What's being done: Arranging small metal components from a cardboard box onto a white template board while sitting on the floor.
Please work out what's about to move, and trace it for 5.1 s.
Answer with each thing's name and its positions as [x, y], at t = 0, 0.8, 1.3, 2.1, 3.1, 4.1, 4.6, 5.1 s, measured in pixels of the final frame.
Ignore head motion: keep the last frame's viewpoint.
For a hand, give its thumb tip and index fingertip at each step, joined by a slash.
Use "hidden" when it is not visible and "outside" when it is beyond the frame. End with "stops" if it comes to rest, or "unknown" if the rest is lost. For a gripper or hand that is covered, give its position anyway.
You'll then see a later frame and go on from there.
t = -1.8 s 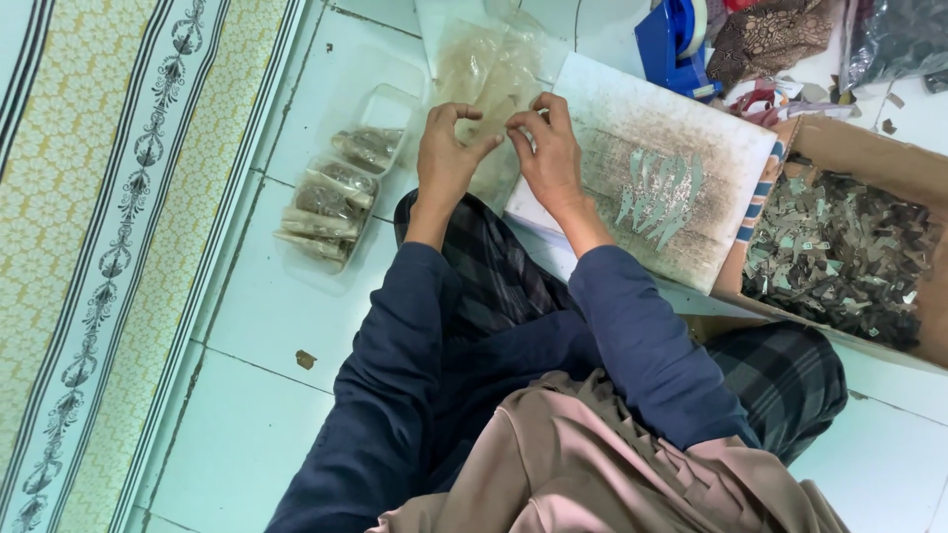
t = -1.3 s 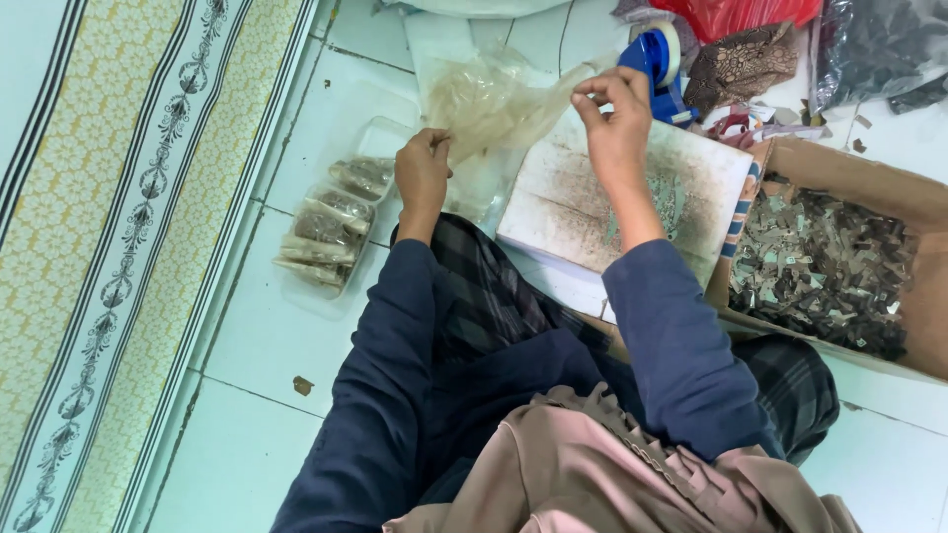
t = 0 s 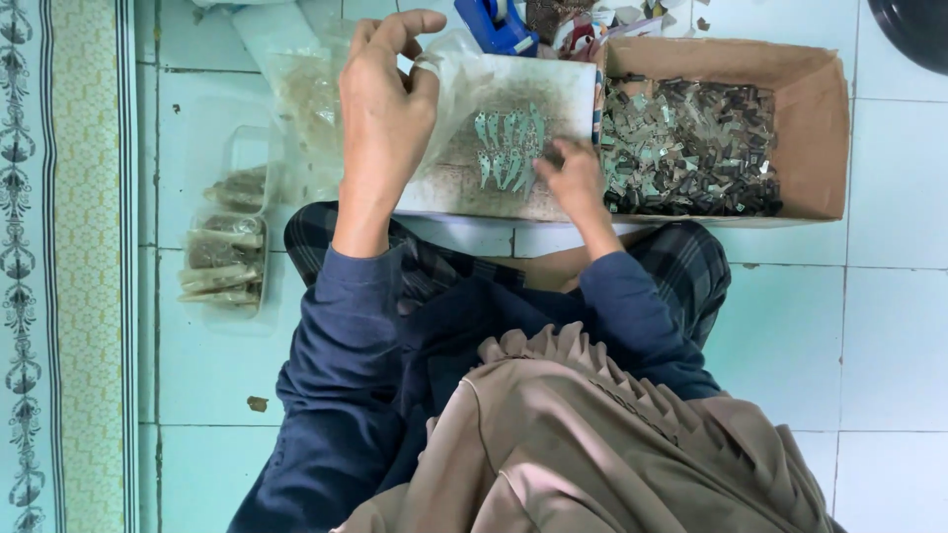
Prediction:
small clear plastic bag: [449, 86] [456, 110] [393, 122] [106, 140] [440, 126] [454, 103] [455, 119] [449, 112]
thin metal strip: [530, 173] [542, 89] hidden hidden hidden hidden hidden hidden
thin metal strip: [536, 127] [536, 127] [536, 127] [536, 127] [534, 137] [484, 61] hidden hidden
thin metal strip: [521, 172] [521, 172] [521, 172] [521, 172] [521, 172] [521, 172] [527, 177] [536, 141]
left hand: [410, 72]/[433, 23] [440, 81]/[444, 50] [369, 70]/[374, 38] [37, 115]/[12, 91] [414, 98]/[426, 73] [421, 73]/[438, 48] [427, 98]/[445, 76] [418, 89]/[434, 63]
right hand: [532, 161]/[550, 143] [578, 77]/[601, 69] [436, 139]/[432, 93] [378, 101]/[385, 87] [535, 135]/[539, 131] [505, 67]/[503, 50] [527, 165]/[538, 162] [540, 131]/[548, 102]

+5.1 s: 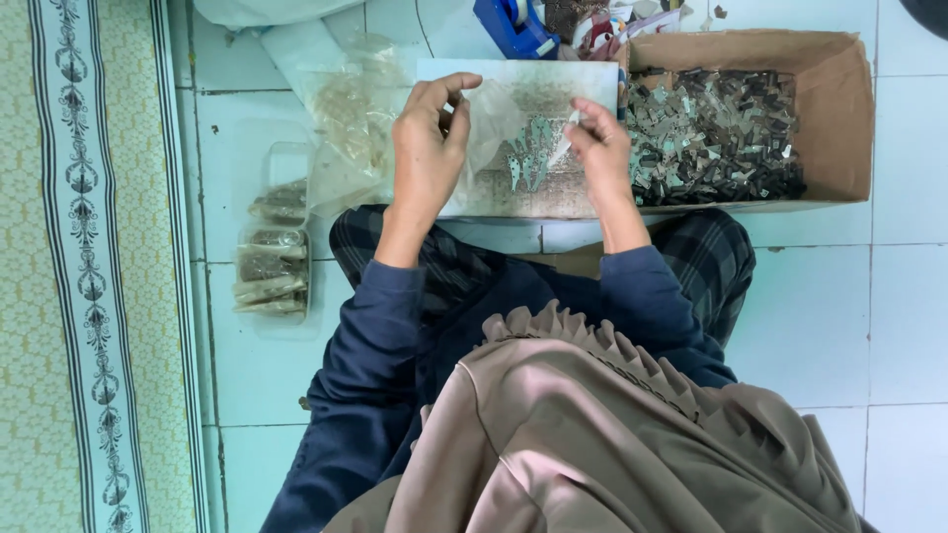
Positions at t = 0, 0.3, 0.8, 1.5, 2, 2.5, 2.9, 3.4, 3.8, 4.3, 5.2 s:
small clear plastic bag: [490, 124] [497, 110] [480, 111] [496, 124] [465, 107] [488, 135] [474, 125] [485, 125] [477, 119] [480, 133] [470, 125]
thin metal strip: [564, 141] [533, 74] hidden hidden hidden hidden hidden hidden hidden hidden hidden
thin metal strip: [539, 172] [539, 172] [541, 174] [565, 146] [547, 54] hidden hidden hidden hidden hidden hidden
thin metal strip: [545, 133] [545, 133] [545, 133] [545, 133] [545, 133] [545, 133] [543, 138] [559, 89] [538, 76] hidden hidden
thin metal strip: [535, 133] [535, 133] [535, 133] [535, 133] [535, 133] [535, 133] [535, 133] [535, 133] [535, 133] [531, 136] [529, 90]
left hand: [461, 105]/[475, 80] [465, 89]/[482, 65] [455, 91]/[466, 64] [460, 108]/[475, 79] [427, 72]/[431, 34] [458, 119]/[473, 97] [447, 112]/[459, 88] [453, 107]/[466, 78] [443, 89]/[450, 52] [450, 112]/[462, 84] [438, 96]/[449, 67]
right hand: [567, 131]/[573, 102] [538, 61]/[542, 42] [535, 164]/[549, 148] [564, 139]/[566, 113] [552, 72]/[549, 61] [534, 148]/[540, 118] [533, 147]/[540, 140] [560, 93]/[568, 75] [546, 83]/[542, 70] [526, 140]/[535, 122] [530, 85]/[526, 76]

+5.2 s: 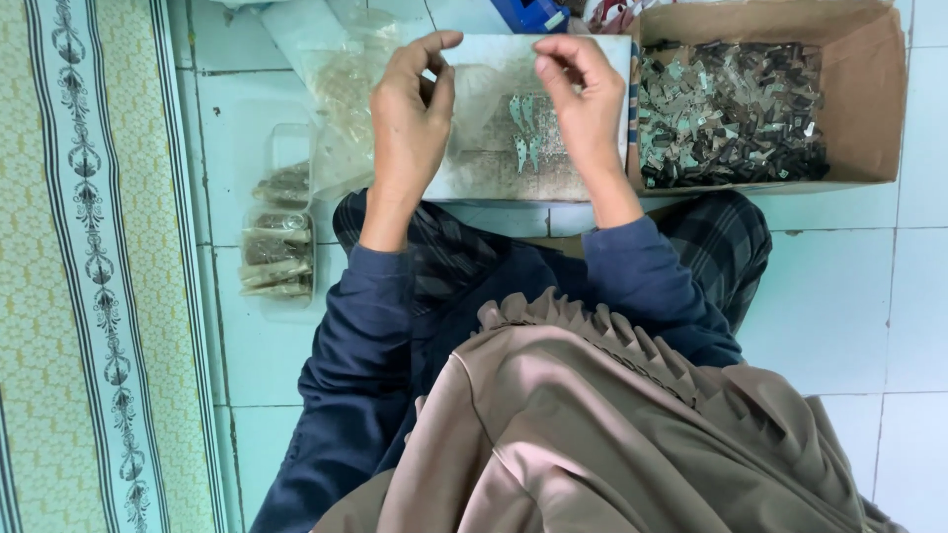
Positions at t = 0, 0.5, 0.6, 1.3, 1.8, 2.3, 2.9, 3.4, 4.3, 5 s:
small clear plastic bag: [477, 101] [492, 117] [490, 109] [490, 113] [492, 122] [489, 102] [482, 105] [487, 126] [484, 107] [482, 108]
thin metal strip: [535, 152] [536, 152] [537, 150] [487, 102] hidden hidden hidden hidden hidden hidden
thin metal strip: [529, 113] [529, 113] [529, 113] [530, 115] [532, 116] [548, 107] [544, 62] hidden hidden hidden
thin metal strip: [515, 111] [515, 111] [515, 111] hidden hidden hidden hidden [522, 119] [513, 110] [489, 69]
left hand: [443, 69]/[455, 38] [461, 99]/[474, 73] [462, 82]/[473, 51] [460, 78]/[474, 50] [464, 100]/[478, 72] [459, 74]/[472, 39] [451, 73]/[463, 38] [458, 114]/[472, 87] [454, 86]/[467, 47] [453, 72]/[465, 40]
right hand: [540, 58]/[536, 48] [533, 160]/[542, 135] [531, 160]/[544, 134] [517, 82]/[518, 73] [530, 121]/[534, 87] [547, 112]/[551, 101] [543, 63]/[540, 52] [520, 114]/[520, 105] [498, 99]/[510, 90] [495, 68]/[493, 51]

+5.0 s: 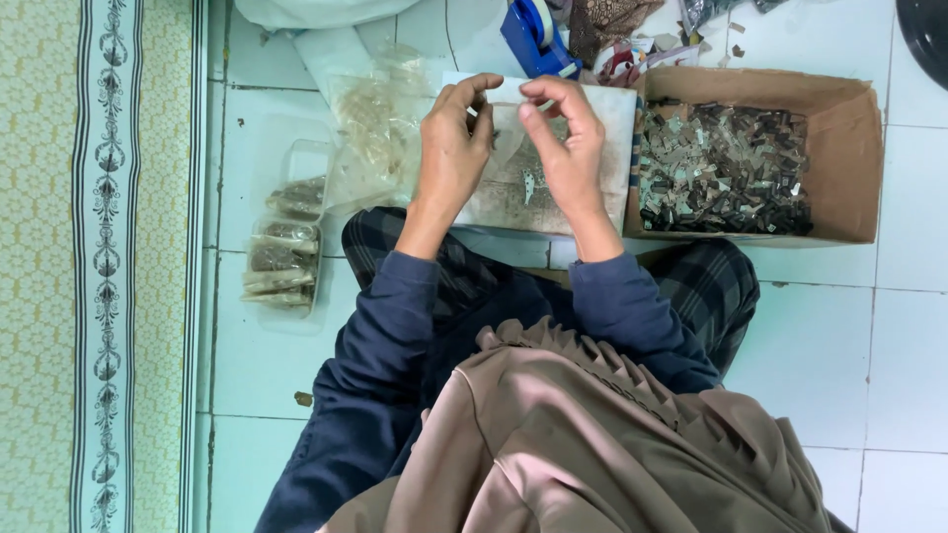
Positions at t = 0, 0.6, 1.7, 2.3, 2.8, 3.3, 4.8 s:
small clear plastic bag: [507, 141] [514, 150] [499, 144] [496, 151] [510, 149] [537, 97] [539, 188]
left hand: [484, 107]/[498, 79] [487, 127]/[501, 104] [481, 106]/[496, 77] [508, 93]/[525, 47] [447, 67]/[469, 55] [456, 152]/[460, 137] [510, 236]/[537, 212]
right hand: [524, 106]/[524, 92] [532, 193]/[532, 195] [548, 132]/[516, 118] [506, 167]/[505, 114] [526, 159]/[541, 148] [549, 114]/[571, 109] [498, 156]/[504, 124]

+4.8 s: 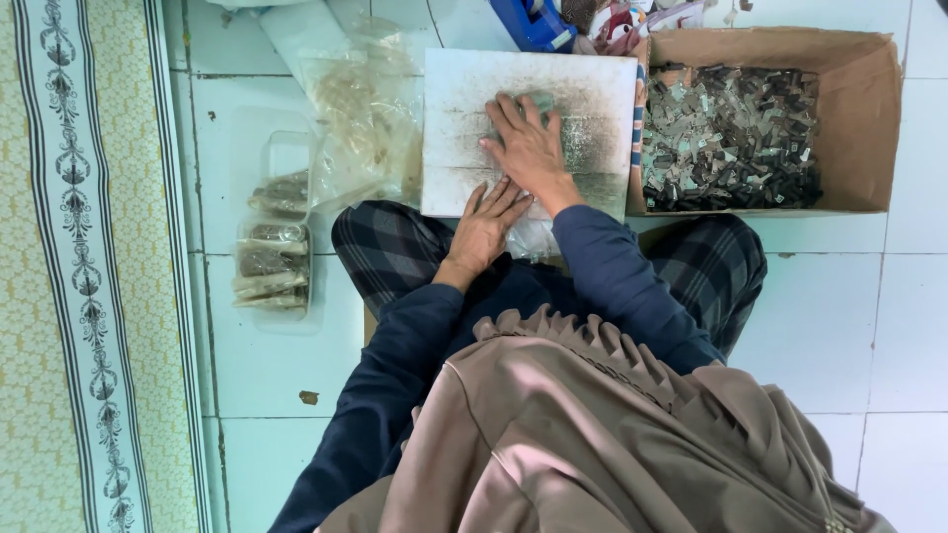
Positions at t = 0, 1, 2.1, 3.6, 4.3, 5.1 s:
small clear plastic bag: [530, 170] [524, 165] [524, 143] [524, 132] [524, 144] [524, 150]
left hand: [502, 222]/[529, 196] [510, 221]/[520, 209] [515, 209]/[538, 171] [523, 173]/[538, 156] [513, 179]/[513, 173] [496, 175]/[507, 177]
right hand: [484, 139]/[489, 103] [552, 228]/[544, 198] [543, 173]/[560, 168] [544, 163]/[542, 151] [544, 174]/[542, 164] [550, 169]/[546, 161]

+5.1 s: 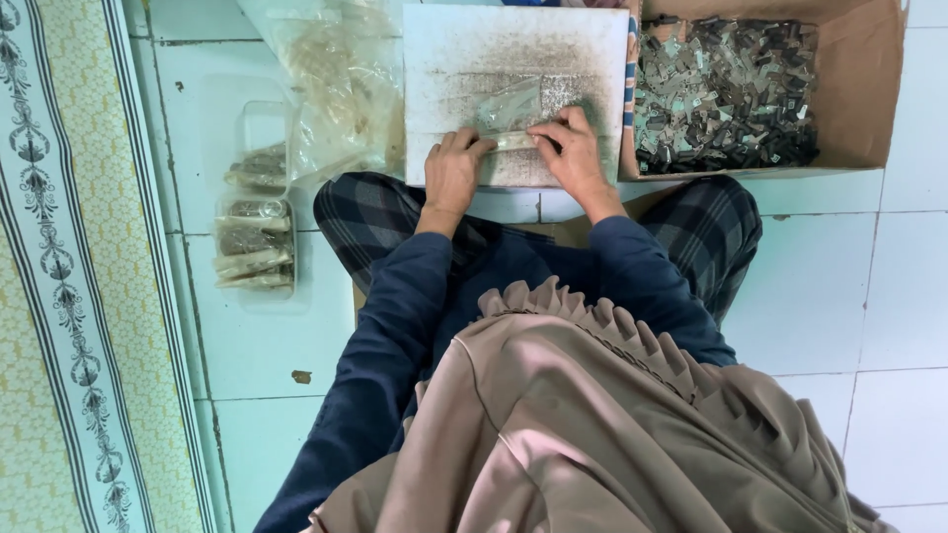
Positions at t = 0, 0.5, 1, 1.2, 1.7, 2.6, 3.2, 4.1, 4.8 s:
left hand: [480, 145]/[491, 147] [488, 145]/[477, 140] [483, 125]/[470, 119] [490, 138]/[500, 122] [477, 136]/[508, 122] [489, 128]/[504, 124] [490, 128]/[498, 123] [486, 130]/[494, 128] [485, 128]/[484, 130]
right hand: [536, 138]/[531, 130] [531, 134]/[531, 128] [527, 123]/[547, 123] [529, 124]/[547, 118] [566, 33]/[568, 33] outside [587, 16]/[592, 21] [516, 124]/[524, 113] [521, 105]/[543, 93]

